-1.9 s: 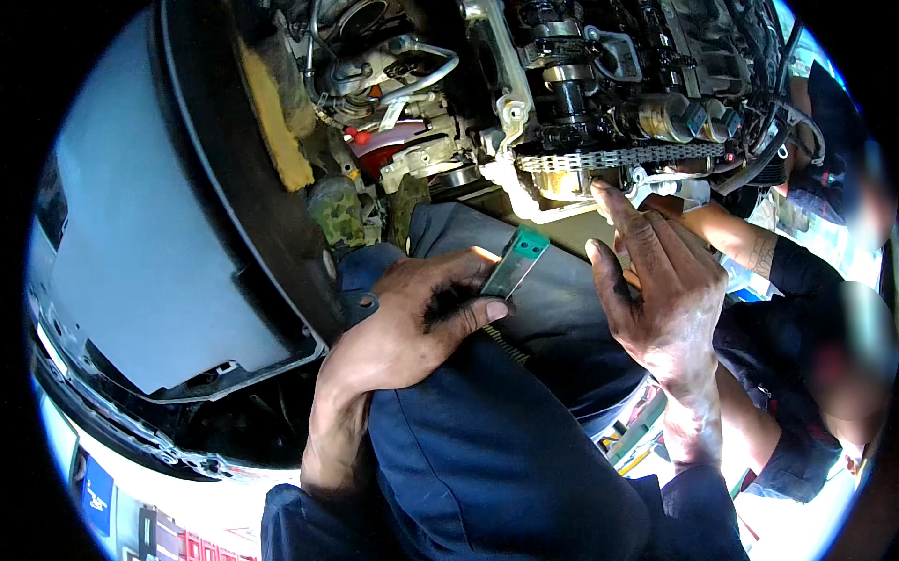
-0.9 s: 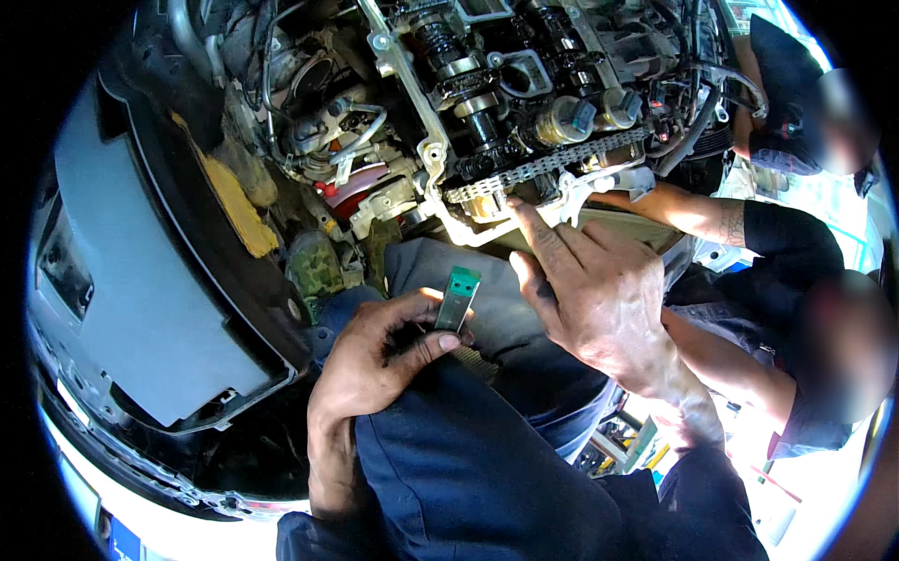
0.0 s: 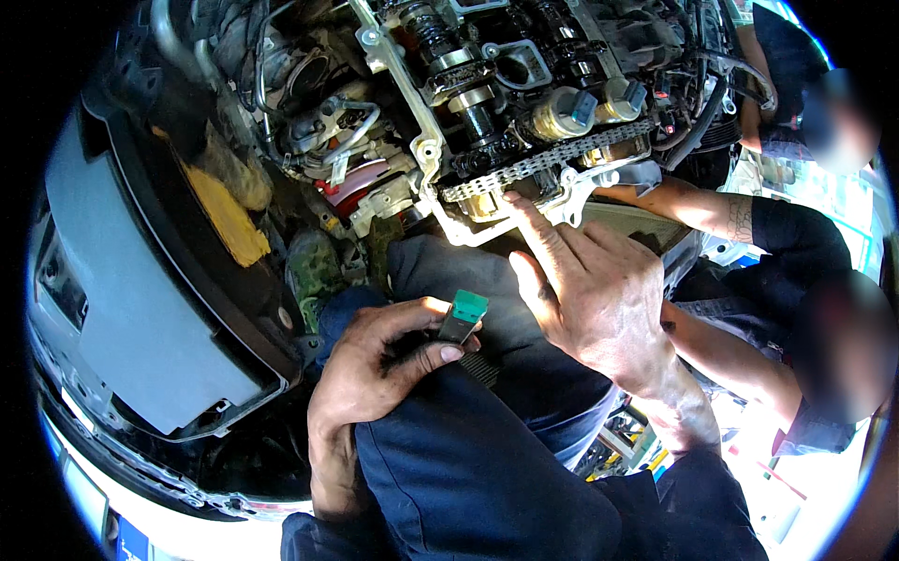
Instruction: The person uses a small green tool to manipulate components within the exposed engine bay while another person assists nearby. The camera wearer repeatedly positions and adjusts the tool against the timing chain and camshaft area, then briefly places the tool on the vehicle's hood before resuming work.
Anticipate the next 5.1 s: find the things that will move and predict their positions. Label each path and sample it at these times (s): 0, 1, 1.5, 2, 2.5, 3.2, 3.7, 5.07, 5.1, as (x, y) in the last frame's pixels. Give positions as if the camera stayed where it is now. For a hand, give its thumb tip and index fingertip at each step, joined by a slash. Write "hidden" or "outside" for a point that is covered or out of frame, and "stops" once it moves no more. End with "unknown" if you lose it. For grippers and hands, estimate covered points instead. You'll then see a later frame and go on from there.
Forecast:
grey flashlight with green end cap: (459, 321) (521, 346) (494, 95) outside (344, 16) (408, 89) (411, 74) stops
left hand: (459, 356)/(467, 322) (529, 395)/(524, 341) (491, 141)/(492, 113) outside (345, 55)/(344, 15) (392, 129)/(411, 64) (397, 113)/(420, 52) (385, 116)/(406, 60) (386, 113)/(405, 60)
right hand: (524, 260)/(516, 196) (489, 276)/(503, 204) (483, 265)/(485, 201) (495, 269)/(502, 204) (501, 263)/(511, 200) (509, 258)/(523, 189) (508, 260)/(517, 202) (521, 249)/(534, 186) (522, 249)/(536, 183)

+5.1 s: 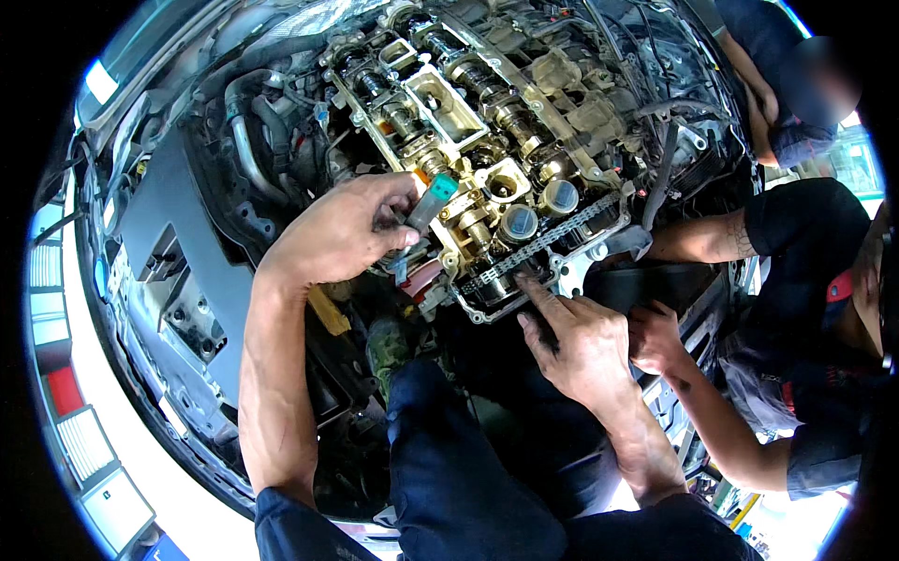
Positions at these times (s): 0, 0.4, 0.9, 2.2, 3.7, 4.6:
grey flashlight with green end cap: (427, 210) (410, 144) (429, 166) (431, 173) (433, 196) (427, 185)
left hand: (414, 239)/(422, 197) (401, 168)/(406, 151) (409, 180)/(414, 168) (407, 181)/(407, 163) (417, 216)/(444, 170) (414, 205)/(425, 175)

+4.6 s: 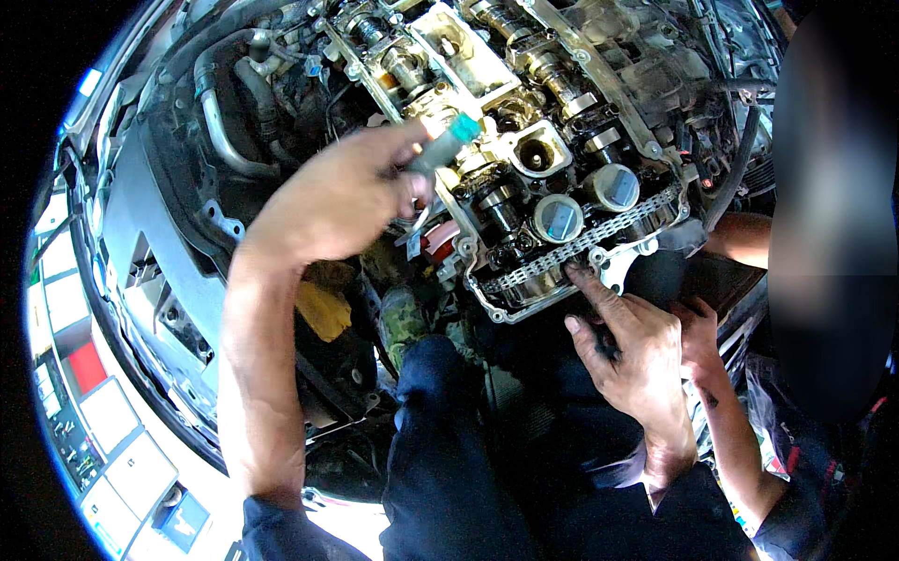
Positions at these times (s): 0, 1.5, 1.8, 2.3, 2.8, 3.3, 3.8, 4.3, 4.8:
grey flashlight with green end cap: (438, 153) (477, 310) (468, 306) (488, 302) (450, 320) (450, 289) (443, 295) (479, 292) (488, 332)
left hand: (422, 179)/(436, 138) (448, 335)/(481, 290) (451, 332)/(475, 300) (458, 327)/(476, 304) (404, 320)/(427, 285) outside/(422, 552) (404, 309)/(418, 277) (444, 326)/(458, 291) (451, 353)/(464, 322)
right hand: (573, 322)/(578, 267) (556, 306)/(569, 245) (549, 303)/(564, 248) (562, 336)/(559, 286) (556, 325)/(554, 277) (574, 318)/(574, 272) (567, 316)/(577, 265) (573, 316)/(581, 265) (568, 322)/(567, 271)

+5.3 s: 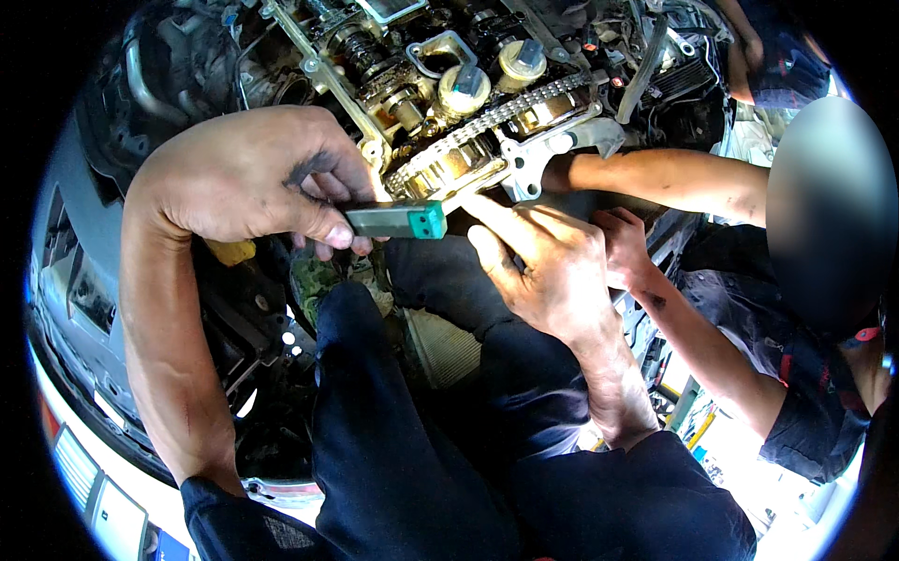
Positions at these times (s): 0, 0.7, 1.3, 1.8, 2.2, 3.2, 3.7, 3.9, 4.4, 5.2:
grey flashlight with green end cap: (385, 220) (393, 216) (405, 213) (405, 195) (355, 202) (333, 176) (362, 188) (409, 193) (412, 206) (415, 213)
left hand: (346, 246)/(356, 207) (360, 246)/(369, 217) (367, 240)/(387, 212) (350, 200)/(360, 176) (329, 207)/(342, 176) (295, 199)/(304, 175) (323, 210)/(339, 188) (370, 223)/(385, 202) (367, 233)/(387, 210) (363, 243)/(383, 196)
right hand: (481, 237)/(474, 202) (478, 243)/(472, 218) (484, 245)/(477, 217) (480, 239)/(478, 213) (493, 223)/(492, 180) (502, 224)/(498, 180) (495, 223)/(490, 178) (493, 222)/(493, 175) (537, 201)/(543, 149) (558, 186)/(542, 135)

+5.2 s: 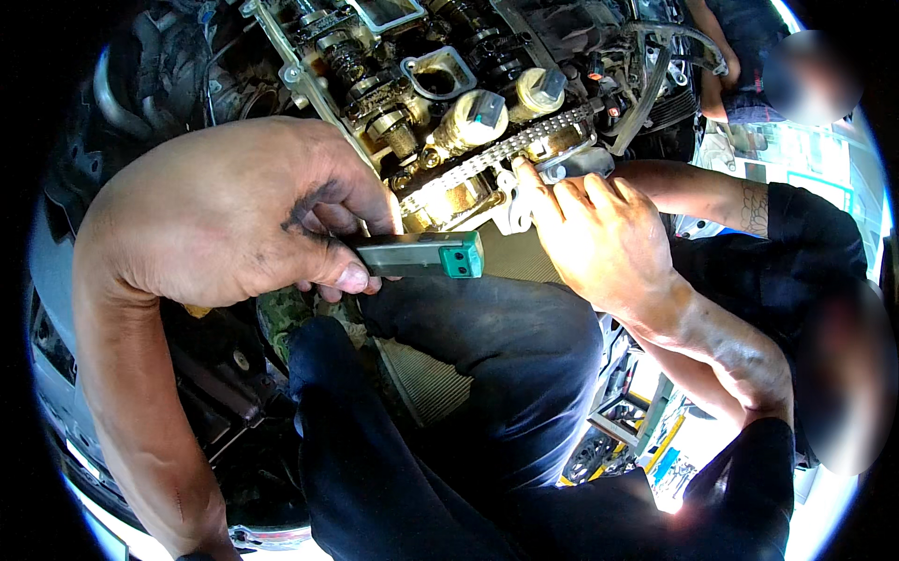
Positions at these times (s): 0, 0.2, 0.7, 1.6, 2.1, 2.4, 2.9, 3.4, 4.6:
grey flashlight with green end cap: (410, 255) (408, 256) (402, 255) (399, 263) (398, 261) (394, 262) (388, 262) (386, 264) (385, 288)
left hand: (356, 292)/(372, 235) (354, 294)/(360, 237) (349, 293)/(359, 235) (349, 306)/(363, 258) (339, 290)/(352, 230) (331, 290)/(344, 232) (324, 286)/(343, 233) (318, 288)/(337, 238) (321, 294)/(341, 245)
right hand: (543, 216)/(529, 164) (545, 211)/(531, 163) (545, 214)/(527, 164) (546, 220)/(530, 166) (563, 232)/(547, 194) (563, 243)/(556, 212) (563, 229)/(571, 212) (557, 229)/(533, 185) (553, 217)/(523, 161)

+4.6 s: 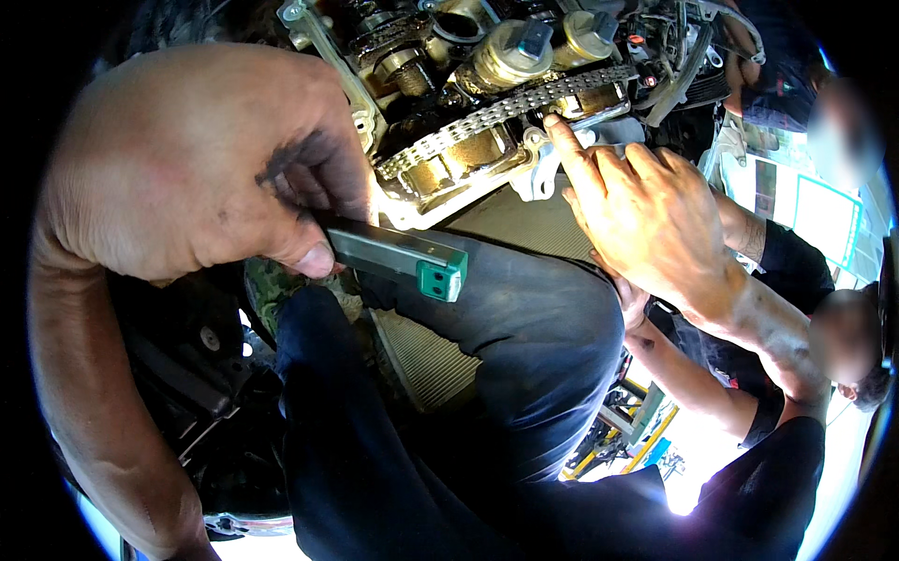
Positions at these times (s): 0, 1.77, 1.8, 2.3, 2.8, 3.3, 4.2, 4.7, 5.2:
grey flashlight with green end cap: (385, 255) (371, 243) (372, 241) (374, 241) (377, 242) (374, 241) (358, 194) (382, 58) (376, 132)
left hand: (305, 262)/(332, 202) (319, 274)/(342, 220) (318, 275)/(341, 221) (325, 274)/(342, 218) (327, 281)/(341, 214) (328, 285)/(339, 210) (300, 229)/(315, 186) (343, 116)/(356, 108) (321, 181)/(332, 164)
right hand: (579, 187)/(552, 120) (561, 192)/(553, 125) (559, 192)/(553, 125) (550, 188)/(553, 123) (575, 190)/(557, 121) (577, 190)/(562, 118) (582, 195)/(558, 120) (588, 189)/(561, 125) (576, 191)/(555, 126)

